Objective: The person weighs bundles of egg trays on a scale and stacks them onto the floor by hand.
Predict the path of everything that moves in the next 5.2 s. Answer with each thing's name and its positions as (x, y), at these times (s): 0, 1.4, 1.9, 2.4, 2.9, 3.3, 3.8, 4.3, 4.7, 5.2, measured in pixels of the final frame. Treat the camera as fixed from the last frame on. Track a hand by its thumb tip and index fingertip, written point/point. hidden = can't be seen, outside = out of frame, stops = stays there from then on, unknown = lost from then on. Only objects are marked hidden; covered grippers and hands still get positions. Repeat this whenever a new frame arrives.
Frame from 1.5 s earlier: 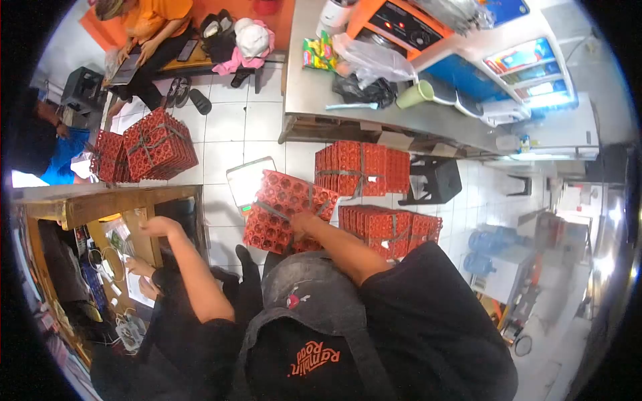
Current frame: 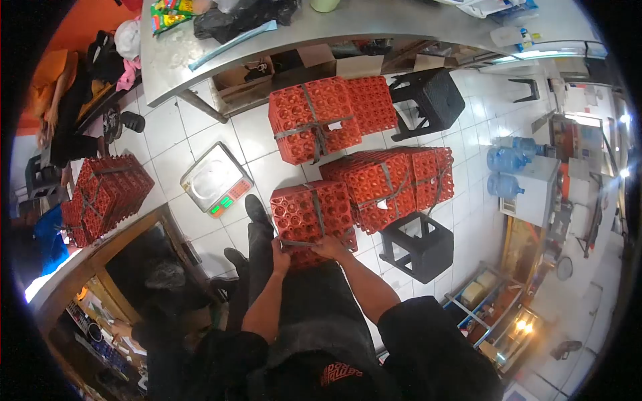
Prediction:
strapped bundle of red egg trays: (312, 221) (317, 206) (335, 199) (325, 201) (331, 199) stops
strapped bundle of red egg trays: (113, 190) (113, 190) (113, 190) (113, 190) (113, 190) (113, 190) (116, 199) (128, 185) (139, 158) (158, 134)
left hand: (289, 249)/(283, 237) (310, 244)/(305, 229) (324, 237)/(312, 216) (327, 237)/(308, 219) unknown
right hand: (311, 249)/(319, 248) (329, 239)/(332, 239) (341, 226)/(345, 226) (347, 225)/(352, 218) (216, 247)/(216, 238) (134, 229)/(137, 222) (85, 217)/(84, 217) (92, 201)/(93, 196) (99, 185)/(101, 175) (120, 154)/(121, 153)

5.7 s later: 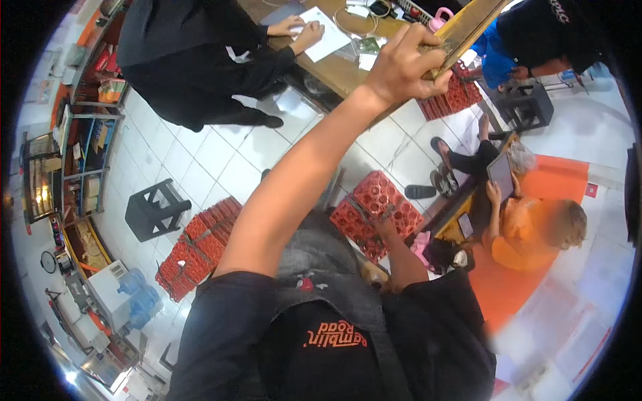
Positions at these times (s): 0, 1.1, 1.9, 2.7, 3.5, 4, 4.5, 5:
strapped bundle of red egg trays: (375, 215) (325, 197) (319, 193) (317, 188) stops
left hand: (447, 74)/(437, 63) (451, 76)/(441, 67) (454, 89)/(443, 72) (234, 228)/(235, 225) (236, 229)/(233, 216) (245, 223)/(242, 215) (230, 173)/(232, 172) (240, 215)/(241, 215)
right hand: (374, 220)/(381, 221) (313, 206)/(321, 208) (304, 201)/(311, 203) (294, 197)/(302, 193) (251, 217)/(252, 209) (269, 237)/(274, 233) (258, 234)/(265, 235) (263, 239)/(273, 243)

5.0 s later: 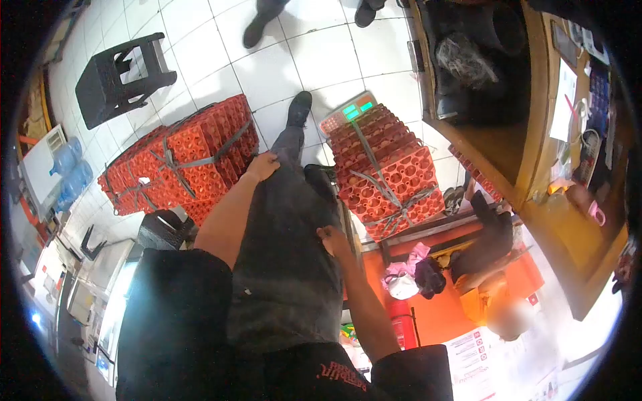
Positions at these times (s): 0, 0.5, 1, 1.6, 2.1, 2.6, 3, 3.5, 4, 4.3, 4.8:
left hand: (279, 162)/(276, 159) (272, 211)/(272, 200) (267, 261)/(281, 251) (259, 265)/(263, 256) (269, 226)/(272, 213) (235, 213)/(242, 200) (255, 166)/(262, 159) (250, 180)/(255, 176) (249, 182)/(253, 177) (248, 173)/(252, 169) (363, 175)/(363, 158)
right hand: (317, 230)/(323, 232) (340, 252)/(342, 248) (384, 280)/(377, 276) outside outside unknown

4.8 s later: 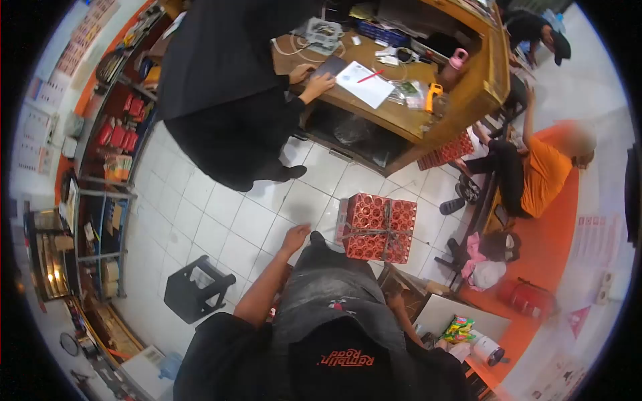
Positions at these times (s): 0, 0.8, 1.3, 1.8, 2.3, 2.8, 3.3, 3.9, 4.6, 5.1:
strapped bundle of red egg trays: (379, 229) (380, 225) (378, 225) (367, 229) (335, 245) (307, 263) (299, 262) (303, 269) (298, 271) (298, 276)
left hand: (310, 229)/(310, 225) (414, 134)/(423, 130) (411, 137)/(418, 131) (416, 139)/(425, 127) (413, 139)/(426, 127) (330, 237)/(338, 225) (294, 244)/(307, 241) (295, 253)/(307, 246) (290, 259)/(298, 253) (288, 266)/(299, 260)
right hand: (387, 290)/(389, 292) (383, 224)/(394, 226) (390, 223)/(389, 226) (368, 221)/(368, 231) (333, 242)/(335, 250) (305, 265)/(305, 271) (294, 266)/(297, 270) (298, 277)/(299, 280) (294, 283)/(294, 285) (290, 288)/(290, 292)

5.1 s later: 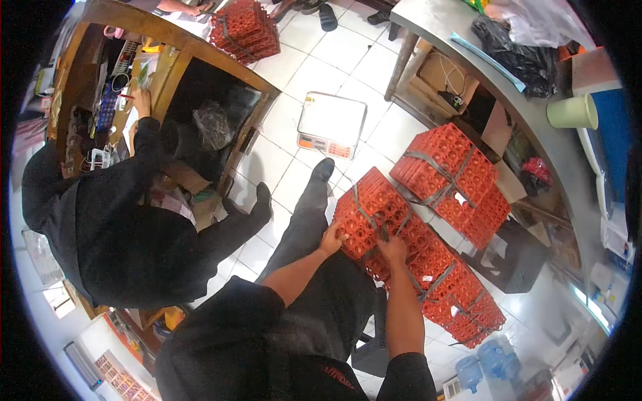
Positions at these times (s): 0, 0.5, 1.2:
strapped bundle of red egg trays: (377, 221) (374, 220) (365, 209)
left hand: (348, 235)/(343, 218) (347, 241)/(344, 225) (289, 163)/(284, 148)

